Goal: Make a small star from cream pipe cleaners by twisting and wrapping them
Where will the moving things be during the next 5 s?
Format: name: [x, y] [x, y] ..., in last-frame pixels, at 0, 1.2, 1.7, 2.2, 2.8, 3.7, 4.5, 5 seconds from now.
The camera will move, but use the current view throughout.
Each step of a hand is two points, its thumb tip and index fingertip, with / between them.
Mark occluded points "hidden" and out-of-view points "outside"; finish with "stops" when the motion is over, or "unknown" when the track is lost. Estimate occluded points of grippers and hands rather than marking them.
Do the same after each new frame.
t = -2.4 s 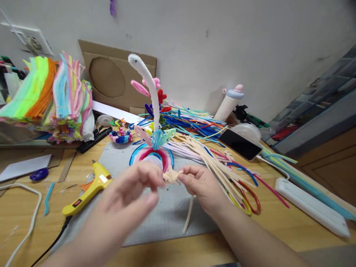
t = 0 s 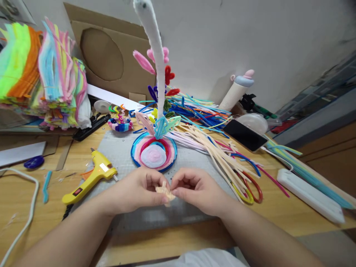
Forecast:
cream pipe cleaner star: [165, 193] [169, 174] [167, 177] [165, 171] [163, 175] [167, 172] [170, 175] [168, 175]
left hand: [171, 200]/[169, 198] [178, 185]/[172, 174] [174, 180]/[169, 178] [166, 169]/[164, 166] [171, 177]/[166, 177] [171, 171]/[167, 170] [174, 177]/[170, 179] [176, 180]/[170, 179]
right hand: [172, 192]/[172, 191] [177, 169]/[179, 172] [171, 175]/[174, 179] [176, 173]/[177, 176] [177, 184]/[172, 186] [174, 173]/[176, 176] [176, 173]/[179, 175] [172, 176]/[177, 179]

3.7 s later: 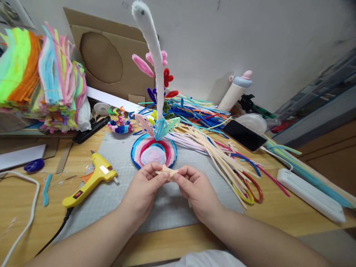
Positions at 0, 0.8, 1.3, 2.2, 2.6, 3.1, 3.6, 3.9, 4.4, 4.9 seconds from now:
cream pipe cleaner star: [167, 174] [170, 177] [168, 177] [167, 178] [168, 180] [169, 177] [164, 173] [163, 176] [170, 200] [167, 177]
left hand: [171, 172]/[167, 172] [174, 179]/[170, 181] [176, 182]/[170, 180] [176, 184]/[169, 182] [177, 184]/[170, 182] [169, 173]/[164, 176] [172, 174]/[167, 174] [171, 177]/[166, 180] [174, 200]/[170, 197] [174, 180]/[168, 181]
right hand: [174, 174]/[176, 177] [176, 175]/[179, 176] [172, 178]/[177, 181] [172, 180]/[176, 181] [171, 181]/[177, 183] [174, 181]/[177, 180] [175, 179]/[171, 181] [178, 184]/[173, 186] [175, 194]/[170, 195] [174, 179]/[178, 181]

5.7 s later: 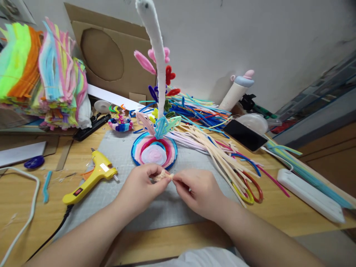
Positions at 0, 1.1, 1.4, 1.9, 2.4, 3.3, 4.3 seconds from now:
cream pipe cleaner star: [163, 176] [166, 190] [166, 191] [164, 188] [168, 181] [170, 175] [162, 178]
left hand: [172, 178]/[169, 183] [175, 191]/[171, 195] [175, 188]/[171, 193] [175, 193]/[169, 196] [174, 182]/[168, 184] [173, 176]/[171, 176] [166, 168]/[159, 173]
right hand: [177, 185]/[172, 186] [184, 193]/[174, 193] [185, 197]/[174, 193] [180, 190]/[173, 192] [175, 180]/[175, 178] [175, 171]/[176, 175] [181, 186]/[188, 194]

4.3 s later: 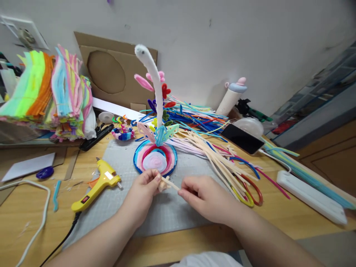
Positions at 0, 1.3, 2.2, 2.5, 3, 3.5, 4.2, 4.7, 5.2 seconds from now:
cream pipe cleaner star: [163, 183] [151, 202] [150, 203] [150, 203] [152, 203] hidden hidden hidden hidden
cream pipe cleaner: hidden [259, 164] [182, 171] [200, 210] [204, 219] [204, 224] [202, 228] [202, 232] [201, 231]
left hand: [166, 174]/[160, 179] [157, 188]/[152, 192] [166, 188]/[166, 190] [165, 181]/[162, 183] [166, 182]/[163, 181] [167, 183]/[164, 184] [163, 188]/[167, 189] [162, 189]/[166, 192] [163, 188]/[170, 183]
right hand: [180, 191]/[187, 198] [231, 131]/[224, 129] [180, 170]/[178, 173] [168, 175]/[169, 176] [168, 183]/[166, 184] [165, 179]/[168, 183] [165, 178]/[170, 184] [163, 189]/[168, 186] [165, 187]/[169, 186]

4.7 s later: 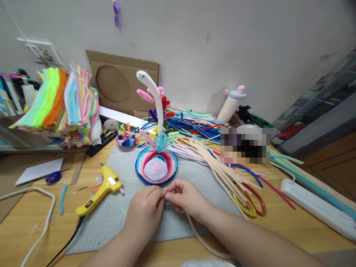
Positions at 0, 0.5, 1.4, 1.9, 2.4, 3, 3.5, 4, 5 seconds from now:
cream pipe cleaner: [201, 240] [200, 239] [214, 237] [208, 246] [227, 259] [228, 222] [177, 216] [177, 217] [221, 225]
left hand: [162, 196]/[166, 198] [164, 195]/[171, 190] [166, 203]/[168, 207] [168, 206]/[172, 210] [167, 209]/[170, 217] [167, 216]/[169, 224] [166, 217]/[170, 225] [166, 217]/[170, 224] [167, 220]/[173, 226]
right hand: [163, 195]/[169, 192] [166, 193]/[169, 193] [170, 202]/[171, 203] [176, 207]/[178, 207] [175, 213]/[182, 215] [177, 222]/[183, 226] [180, 221]/[185, 227] [180, 222]/[186, 226] [181, 224]/[185, 228]

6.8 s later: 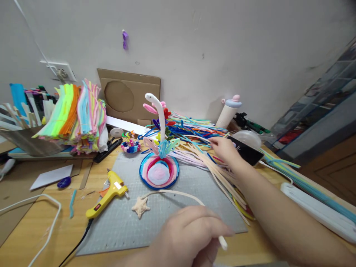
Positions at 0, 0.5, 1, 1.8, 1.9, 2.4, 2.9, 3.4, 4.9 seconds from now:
cream pipe cleaner: [190, 196] [163, 191] [173, 193] [166, 194] stops
cream pipe cleaner: [205, 139] [224, 207] [251, 242] [249, 249] [248, 249] [243, 247] [239, 245] [239, 244] [252, 250]
left hand: [217, 239]/[242, 237] [198, 197]/[212, 197] [214, 203]/[224, 202] [213, 197]/[217, 201] [212, 197]/[217, 201] [211, 197]/[216, 191] [212, 195]/[215, 193] [212, 198]/[219, 194] [213, 206]/[221, 205]
right hand: [211, 143]/[206, 141] [227, 214]/[220, 215] [224, 195]/[219, 198] [217, 193]/[214, 197] [217, 191]/[212, 196] [216, 191]/[213, 198] [217, 189]/[214, 197] [219, 190]/[215, 199] [219, 198]/[227, 210]

